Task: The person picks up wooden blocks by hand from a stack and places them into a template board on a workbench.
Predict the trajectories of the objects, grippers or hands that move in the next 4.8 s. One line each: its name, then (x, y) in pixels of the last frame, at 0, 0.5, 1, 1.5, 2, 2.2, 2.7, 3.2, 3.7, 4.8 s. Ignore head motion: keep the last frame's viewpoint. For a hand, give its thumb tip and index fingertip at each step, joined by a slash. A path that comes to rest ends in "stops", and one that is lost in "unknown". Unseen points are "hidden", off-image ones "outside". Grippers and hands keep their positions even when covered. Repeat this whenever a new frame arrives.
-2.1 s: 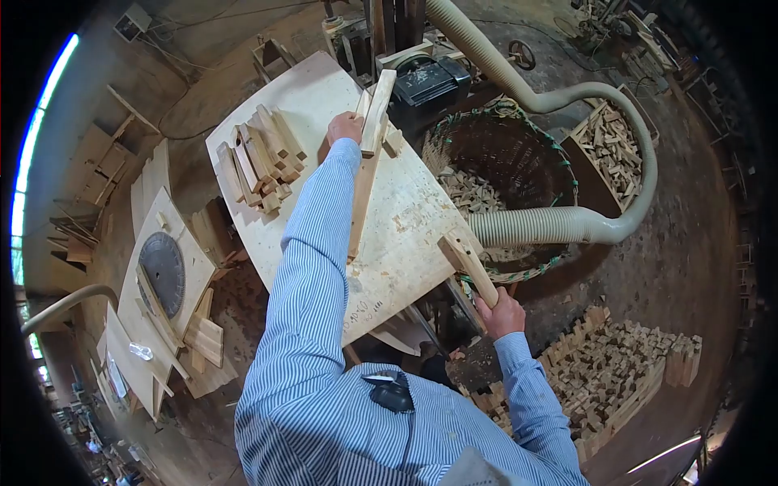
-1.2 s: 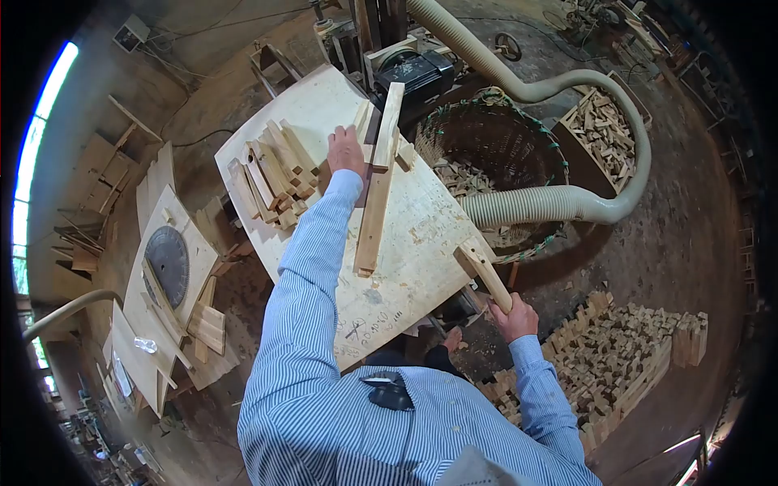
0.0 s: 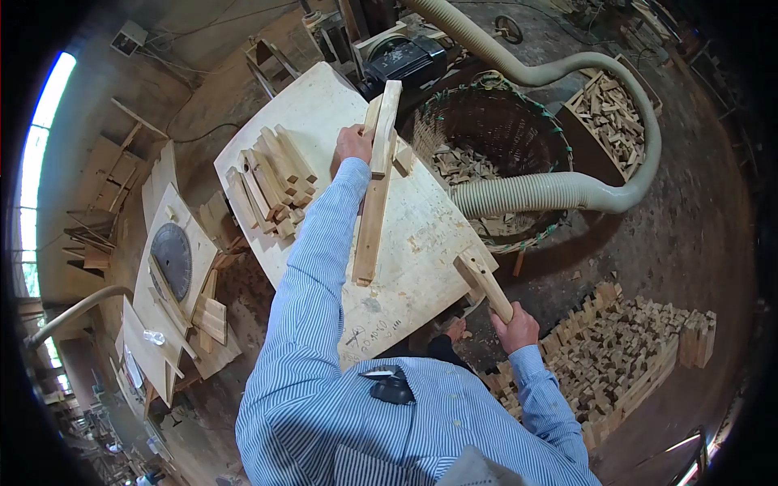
left hand: (372, 130)/(364, 128) (370, 126)/(362, 124) (371, 127)/(362, 123) (371, 130)/(362, 125) (356, 139)/(349, 134) (362, 132)/(355, 132) (367, 122)/(365, 124) stops

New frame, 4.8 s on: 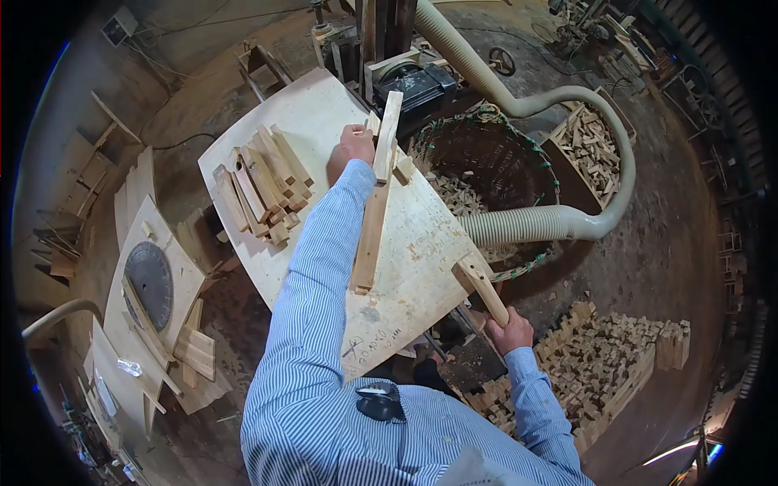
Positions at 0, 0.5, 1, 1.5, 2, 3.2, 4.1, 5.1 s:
short wooden block: (372, 126) (382, 158) (472, 202) (511, 174) hidden hidden hidden hidden
wooden block with a dark knot: hidden hidden hidden hidden hidden (220, 188) (230, 162) (349, 154)
left hand: (369, 131)/(361, 129) (368, 163)/(376, 156) (420, 225)/(431, 228) (402, 241)/(397, 234) (394, 273)/(393, 263) (229, 190)/(212, 200) (215, 155)/(206, 165) (357, 175)/(340, 173)
right hand: (490, 319)/(505, 317) (496, 308)/(517, 282) (472, 216)/(465, 214) (528, 187)/(509, 189) (592, 163)/(580, 165) (502, 286)/(520, 259) stops

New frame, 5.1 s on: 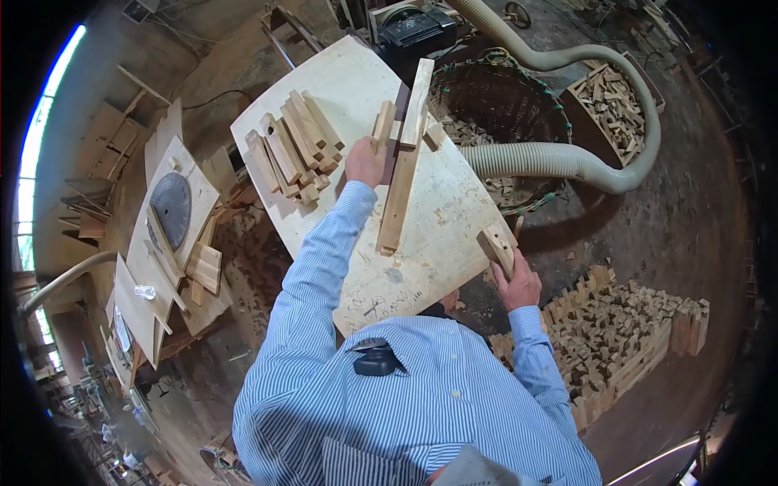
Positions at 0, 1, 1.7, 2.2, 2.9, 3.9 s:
wooden block with a dark knot: (382, 126) (400, 104) (401, 99) (398, 95) (398, 92) (387, 97)
left hand: (388, 148)/(373, 142) (397, 135)/(389, 118) (396, 117)/(388, 108) (395, 113)/(387, 103) (396, 107)/(388, 96) (385, 117)/(383, 104)
right hand: (497, 265)/(516, 247) (497, 268)/(517, 249) (498, 262)/(513, 267) (494, 260)/(509, 264) (489, 255)/(502, 258) (493, 258)/(506, 264)

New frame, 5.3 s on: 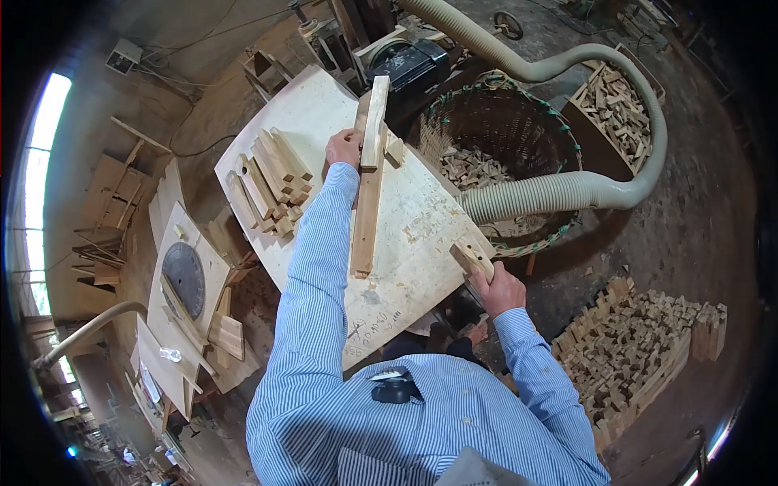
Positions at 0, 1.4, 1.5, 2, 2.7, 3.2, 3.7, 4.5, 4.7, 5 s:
wooden block with a dark knot: (361, 117) (358, 120) (355, 119) (362, 127) (365, 114) (362, 111) (360, 117) (359, 121) (346, 123) (342, 115)
left hand: (358, 134)/(355, 131) (352, 135)/(345, 126) (344, 139)/(341, 127) (359, 138)/(353, 137) (362, 122)/(357, 122) (359, 119)/(355, 119) (360, 117)/(356, 117) (357, 128)/(347, 121) (341, 124)/(339, 121) (333, 117)/(336, 115)

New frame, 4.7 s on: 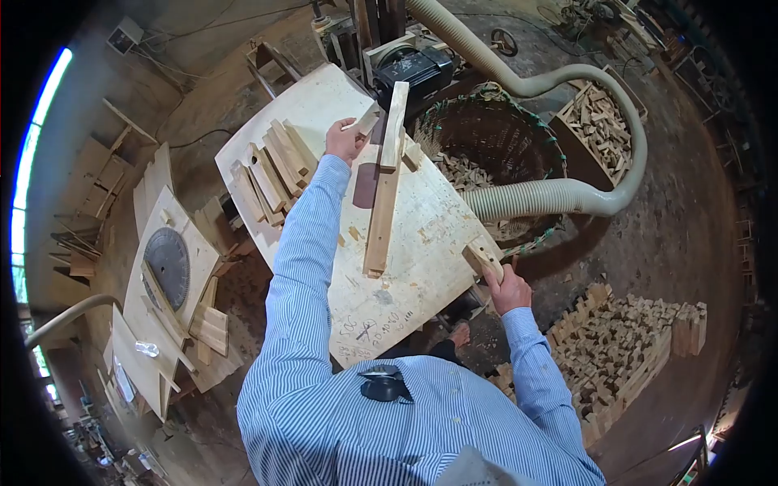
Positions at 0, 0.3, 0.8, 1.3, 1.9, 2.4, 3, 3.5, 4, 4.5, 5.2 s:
wooden block with a dark knot: (363, 122) (361, 113) (361, 129) (379, 126) (371, 126) (380, 126) (380, 121) stops
left hand: (360, 123)/(356, 119) (353, 114)/(355, 113) (364, 114)/(367, 103) (385, 129)/(372, 125) (375, 132)/(368, 129) (380, 132)/(376, 129) (384, 124)/(377, 122) stops

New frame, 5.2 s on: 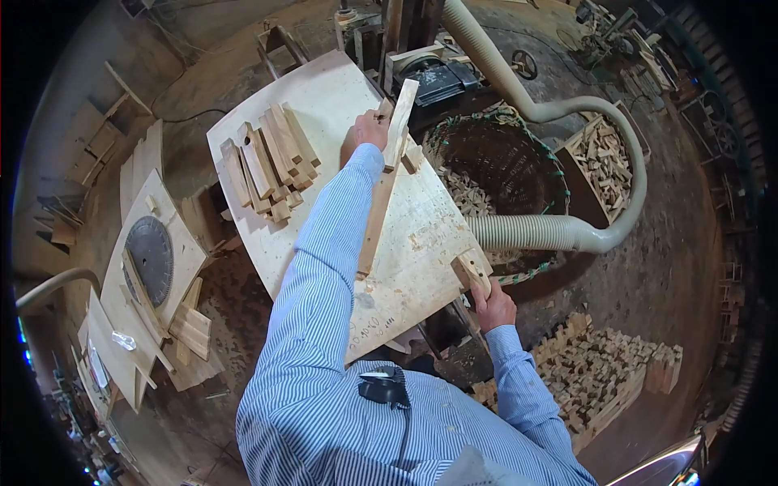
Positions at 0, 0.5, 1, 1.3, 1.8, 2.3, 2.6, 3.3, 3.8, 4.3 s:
wooden block with a dark knot: (383, 115) (383, 112) (421, 123) (418, 130) (414, 142) (412, 145) (410, 147) (409, 141) stops
left hand: (386, 118)/(379, 115) (380, 121)/(368, 109) (407, 114)/(408, 107) (428, 118)/(418, 120) (395, 142)/(383, 135) (406, 153)/(385, 138) (406, 152)/(383, 139) (405, 149)/(380, 135) stops
right hand: (475, 283)/(488, 289) (478, 286)/(491, 291) (431, 161)/(439, 125) (424, 139)/(428, 127) (415, 140)/(413, 143) (411, 148)/(412, 153) (429, 161)/(436, 159) (485, 310)/(499, 313) (481, 305)/(493, 311) (476, 302)/(489, 306)

